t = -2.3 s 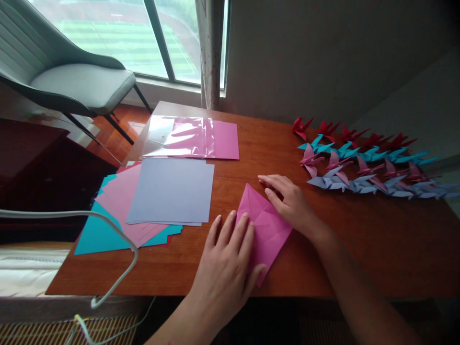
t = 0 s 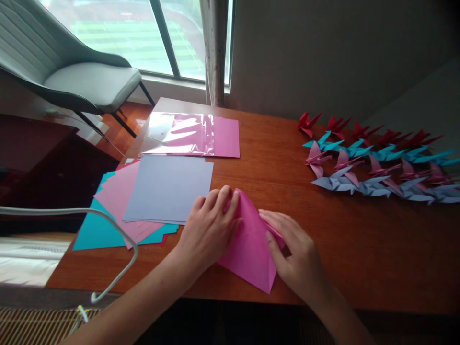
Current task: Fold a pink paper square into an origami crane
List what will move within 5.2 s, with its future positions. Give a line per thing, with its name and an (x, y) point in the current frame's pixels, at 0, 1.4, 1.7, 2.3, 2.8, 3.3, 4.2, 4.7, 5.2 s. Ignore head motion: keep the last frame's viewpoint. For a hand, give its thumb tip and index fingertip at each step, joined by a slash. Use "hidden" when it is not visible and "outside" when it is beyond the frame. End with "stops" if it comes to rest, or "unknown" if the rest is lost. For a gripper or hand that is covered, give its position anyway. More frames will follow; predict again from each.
left hand: (239, 216)/(240, 193) (238, 215)/(237, 190) (238, 215)/(237, 190) (247, 245)/(252, 220) stops
right hand: (272, 236)/(258, 217) (268, 240)/(251, 233) (268, 241)/(251, 232) (265, 250)/(253, 232) (244, 195)/(244, 196) (239, 185)/(244, 189) (250, 204)/(259, 205) (233, 182)/(244, 184) (253, 209)/(262, 203)

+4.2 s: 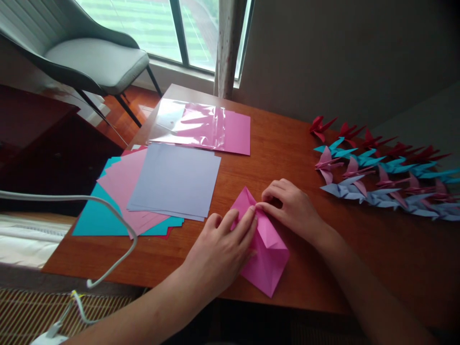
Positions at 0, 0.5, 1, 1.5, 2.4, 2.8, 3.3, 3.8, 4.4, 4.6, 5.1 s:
right hand: (257, 204)/(266, 205) (241, 179)/(252, 183) (260, 209)/(269, 203) (249, 190)/(259, 185) (259, 199)/(260, 191) (259, 199)/(260, 191) (261, 211)/(259, 195) (252, 197)/(257, 193) (246, 179)/(253, 183) (251, 184)/(256, 186) (244, 185)/(254, 187)

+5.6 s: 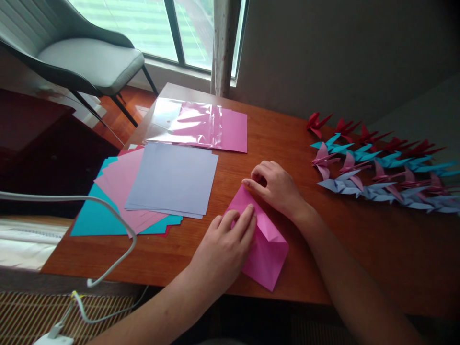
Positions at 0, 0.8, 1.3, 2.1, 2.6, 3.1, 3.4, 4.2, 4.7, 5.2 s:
bright pink creased paper square: (258, 239) (257, 238) (256, 238) (257, 237) (255, 231) (253, 230) (252, 230) (254, 232) (260, 237) (260, 237)
left hand: (249, 238)/(257, 216) (248, 239)/(257, 215) (239, 223)/(241, 198) (243, 231)/(233, 199) (245, 225)/(239, 195) (236, 219)/(231, 193) (236, 213)/(214, 185) (233, 229)/(236, 200) (267, 248)/(254, 211) (261, 249)/(254, 209)
right hand: (243, 180)/(254, 183) (255, 200)/(264, 197) (258, 212)/(260, 199) (267, 212)/(257, 191) (265, 202)/(264, 194) (260, 204)/(254, 200) (255, 210)/(253, 199) (254, 212)/(251, 200) (254, 209)/(245, 191) (253, 209)/(245, 191)

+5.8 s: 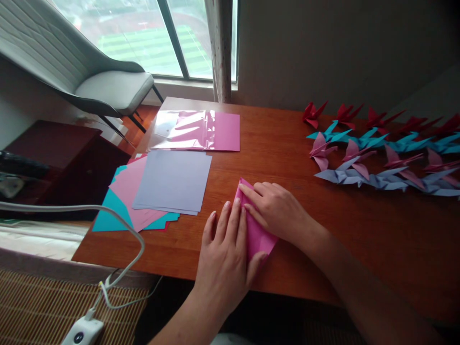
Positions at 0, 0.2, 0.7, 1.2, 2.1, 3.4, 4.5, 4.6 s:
left hand: (264, 249)/(248, 209) (265, 253)/(247, 210) (268, 259)/(247, 210) (267, 258)/(248, 210) (265, 258)/(248, 211) (263, 261)/(247, 211) stops
right hand: (246, 204)/(241, 188) (246, 203)/(241, 188) (244, 201)/(240, 182) (245, 200)/(239, 182) (245, 198)/(240, 181) (244, 198)/(240, 181) (234, 200)/(242, 183) (233, 201)/(241, 182)

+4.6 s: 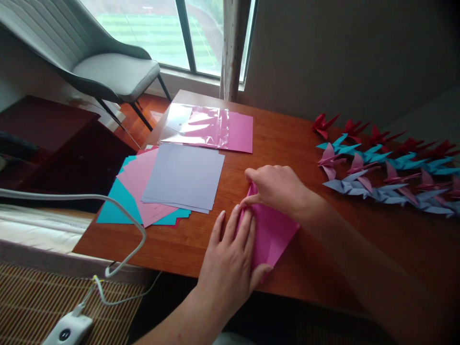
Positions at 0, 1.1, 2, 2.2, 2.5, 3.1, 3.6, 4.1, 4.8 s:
right hand: (244, 201)/(252, 184) (251, 180)/(257, 173) (244, 203)/(236, 178) (249, 193)/(243, 172) (253, 179)/(249, 165) (250, 192)/(242, 166) (244, 202)/(233, 174) (245, 200)/(234, 173) (262, 169)/(256, 163)

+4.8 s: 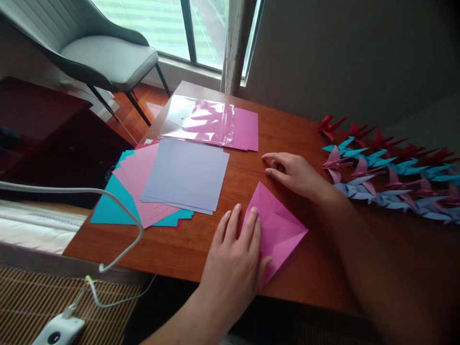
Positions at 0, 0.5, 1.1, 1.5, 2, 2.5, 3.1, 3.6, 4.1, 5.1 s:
bright pink creased paper square: (270, 231) (267, 239) (270, 230) (263, 230) (266, 234) (264, 234) (263, 236) (262, 237) (261, 238) (268, 237)
left hand: (267, 254)/(263, 220) (250, 204)/(259, 196) (256, 204)/(268, 189) (253, 213)/(254, 194) (258, 214)/(258, 194) (258, 212)/(256, 186) (256, 210)/(254, 182) (255, 210)/(254, 182) (255, 210)/(254, 182) (264, 240)/(268, 215)
right hand: (268, 169)/(262, 163) (276, 214)/(272, 188) (278, 203)/(276, 206) (276, 209)/(276, 205) (287, 222)/(289, 220) (288, 226)/(278, 208) (286, 229)/(269, 217) (280, 233)/(264, 224) (280, 234)/(263, 225) (293, 229)/(277, 213)

